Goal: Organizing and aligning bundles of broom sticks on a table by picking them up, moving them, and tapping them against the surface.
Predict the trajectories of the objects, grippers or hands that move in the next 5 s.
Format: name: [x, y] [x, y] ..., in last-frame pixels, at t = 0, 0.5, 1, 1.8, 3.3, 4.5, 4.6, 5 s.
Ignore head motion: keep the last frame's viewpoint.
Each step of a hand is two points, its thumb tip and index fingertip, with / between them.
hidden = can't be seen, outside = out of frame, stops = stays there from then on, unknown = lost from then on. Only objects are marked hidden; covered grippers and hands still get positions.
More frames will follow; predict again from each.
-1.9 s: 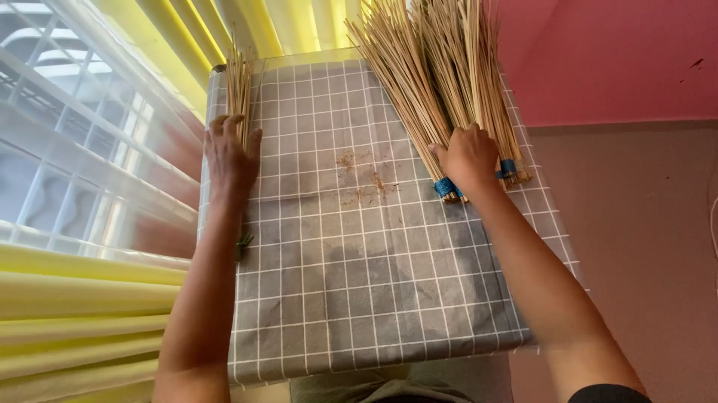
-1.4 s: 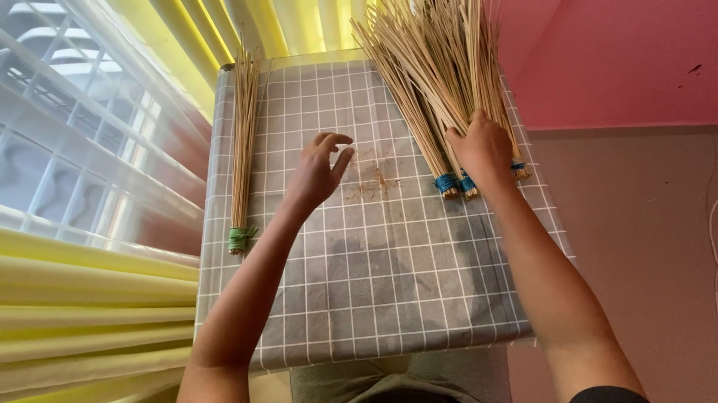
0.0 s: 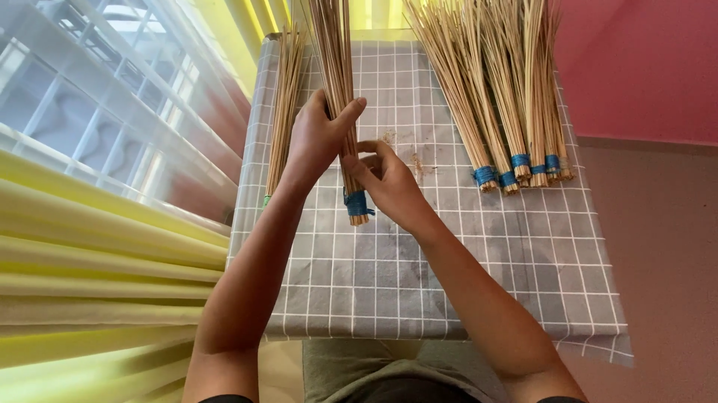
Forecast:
broom stick bundle with blue tie: [339, 92] [334, 116] [327, 146] [327, 156] [322, 147] [295, 111] [295, 110] [294, 116]
left hand: [372, 100]/[340, 116] [357, 136]/[337, 150] [344, 171]/[323, 177] [319, 261]/[313, 259] [321, 255]/[312, 244] [279, 204]/[276, 201] [278, 204]/[273, 200] [289, 201]/[275, 177]
right hand: [344, 156]/[354, 146] [333, 209]/[325, 197] [345, 254]/[340, 230] [343, 247]/[337, 243] [329, 237]/[329, 241] [284, 167]/[300, 163] [285, 163]/[303, 161] [279, 169]/[301, 155]

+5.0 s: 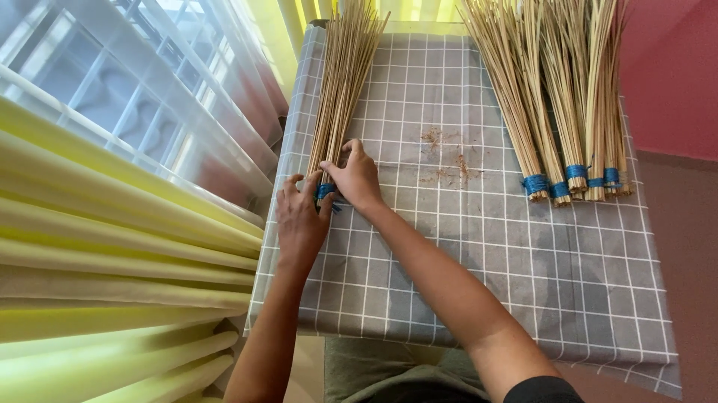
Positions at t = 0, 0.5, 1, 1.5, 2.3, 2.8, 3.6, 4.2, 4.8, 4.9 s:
broom stick bundle with blue tie: [506, 101] [506, 101] [506, 101] [518, 100] [558, 97] [469, 121] [392, 153] [372, 162] stops
left hand: [330, 198]/[318, 172] [333, 193]/[318, 171] [439, 202]/[437, 191] [452, 215]/[452, 212] [473, 220]/[475, 220] [510, 242]/[496, 201] [408, 208]/[396, 219] [378, 217]/[359, 200] [356, 281]/[365, 269] [355, 281]/[364, 275]
right hand: [321, 164]/[344, 150] [399, 154]/[401, 152] [518, 159]/[540, 163] [520, 157]/[539, 158] [604, 136]/[569, 162] [503, 181]/[484, 192] [460, 253]/[443, 258] [407, 277]/[404, 270] [381, 280]/[379, 271] [380, 279]/[378, 273]

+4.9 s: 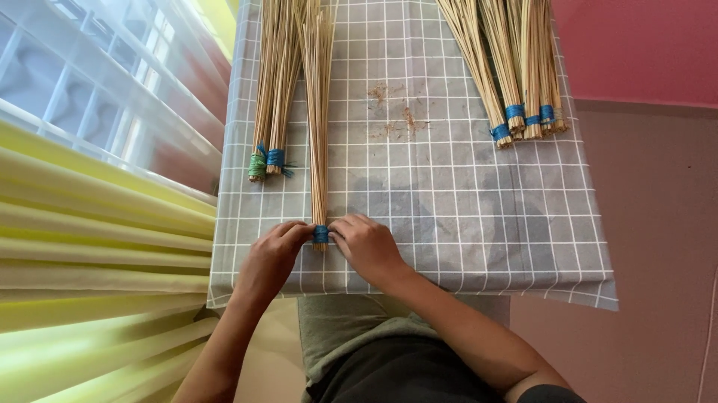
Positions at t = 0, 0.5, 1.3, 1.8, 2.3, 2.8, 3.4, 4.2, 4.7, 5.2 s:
broom stick bundle with blue tie: [317, 123] [315, 126] [315, 123] [319, 121] [332, 122] [327, 109] [313, 67] [311, 68] [302, 68] [304, 68]
left hand: [308, 239]/[316, 232] [313, 239]/[305, 241] [313, 236]/[301, 241] [310, 240]/[306, 241] [328, 211]/[312, 224] [319, 191]/[315, 203] [272, 152]/[290, 159] [296, 170]/[283, 166] [294, 165]/[277, 161] [308, 92]/[256, 65]
right hand: [332, 234]/[331, 228] [327, 236]/[326, 231] [324, 234]/[331, 232] [334, 232]/[338, 233] [339, 227]/[343, 225] [319, 152]/[316, 163] [303, 118]/[298, 113] [297, 116]/[314, 113] [280, 121]/[310, 113] [291, 115]/[303, 102]

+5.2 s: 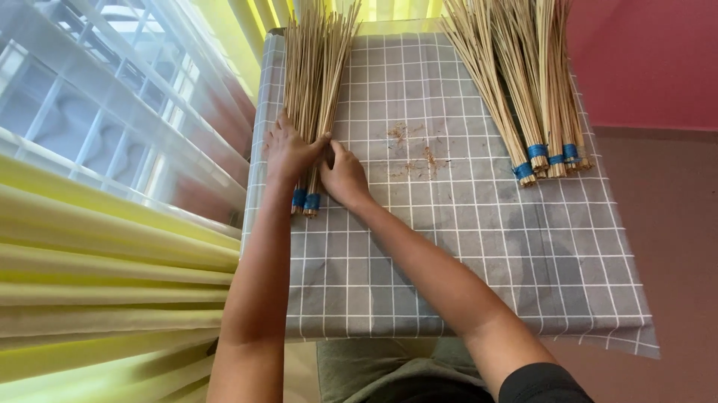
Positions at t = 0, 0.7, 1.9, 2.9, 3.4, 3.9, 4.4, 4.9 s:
broom stick bundle with blue tie: [523, 78] [523, 78] [525, 73] [534, 56] [464, 101] [306, 97] [311, 103] [311, 107]
left hand: [332, 135]/[282, 110] [344, 123]/[285, 108] [388, 180]/[390, 173] [443, 180]/[443, 183] [486, 143]/[453, 149] [324, 129]/[300, 131] [326, 138]/[296, 121] [332, 149]/[296, 110]
right hand: [316, 158]/[327, 144] [486, 166]/[478, 163] [516, 128]/[532, 131] [541, 104]/[534, 121] [451, 182]/[463, 163] [455, 202]/[451, 185] [461, 210]/[452, 199] [449, 245]/[455, 222]

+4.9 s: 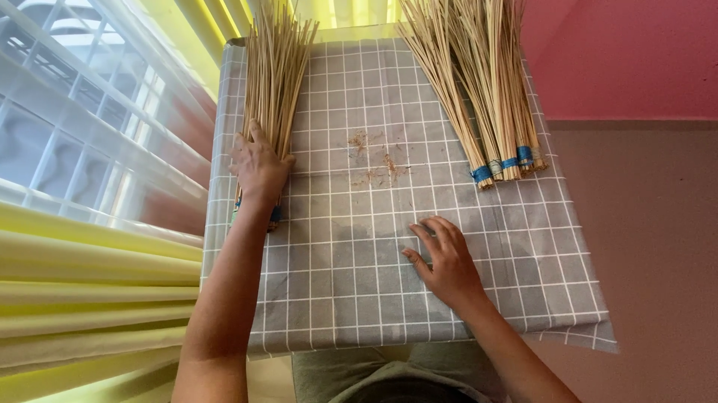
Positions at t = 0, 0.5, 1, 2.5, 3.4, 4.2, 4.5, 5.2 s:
broom stick bundle with blue tie: [288, 121] [285, 119] hidden [277, 138] stops
splayed broom stick bundle with blue tie: [449, 98] [449, 98] [449, 98] [462, 84] [307, 184] [322, 195] stops
left hand: [291, 158]/[250, 121] [287, 156]/[245, 119] [313, 135]/[285, 112] [427, 195]/[430, 194] [340, 238]/[324, 249] [331, 246]/[307, 228] [327, 254]/[307, 239] [310, 306]/[304, 288]
right hand: [406, 250]/[411, 227] [409, 249]/[409, 229] [501, 136]/[506, 136] [479, 121]/[478, 140] [359, 318]/[358, 279] [331, 327]/[335, 304] [330, 317]/[333, 301] [325, 306]/[323, 302]

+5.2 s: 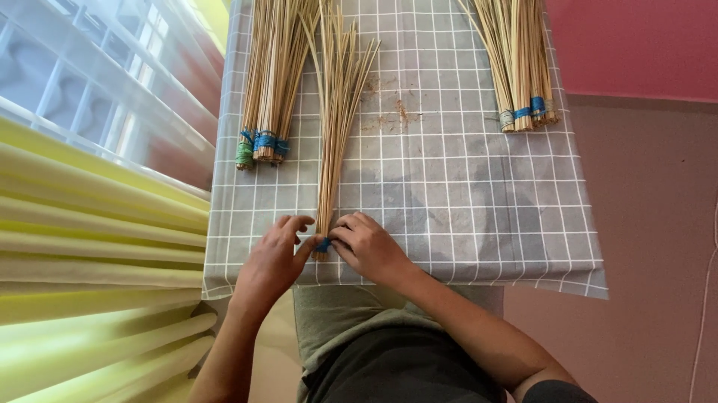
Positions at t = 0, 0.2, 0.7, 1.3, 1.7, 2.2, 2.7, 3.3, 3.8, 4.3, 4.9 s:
splayed broom stick bundle with blue tie: [333, 137] [333, 135] [330, 133] [326, 115] [334, 100] [337, 100] [333, 109] [325, 107] [331, 115] [330, 114] [327, 101]
left hand: [319, 239]/[314, 224] [323, 252]/[312, 239] [313, 243]/[309, 247] [301, 232]/[301, 232] [299, 191]/[299, 183] [309, 199]/[319, 192] [316, 215]/[310, 214] [312, 223]/[308, 228] [317, 220]/[304, 222] [310, 227]/[307, 225] [316, 211]/[316, 216]
right hand: [333, 242]/[331, 238] [333, 248]/[333, 236] [328, 247]/[330, 234] [333, 218]/[335, 217] [334, 193]/[335, 192] [339, 192]/[334, 190] [337, 209]/[340, 210] [331, 219]/[339, 223] [334, 219]/[339, 221] [332, 219]/[337, 221] [340, 209]/[340, 217]

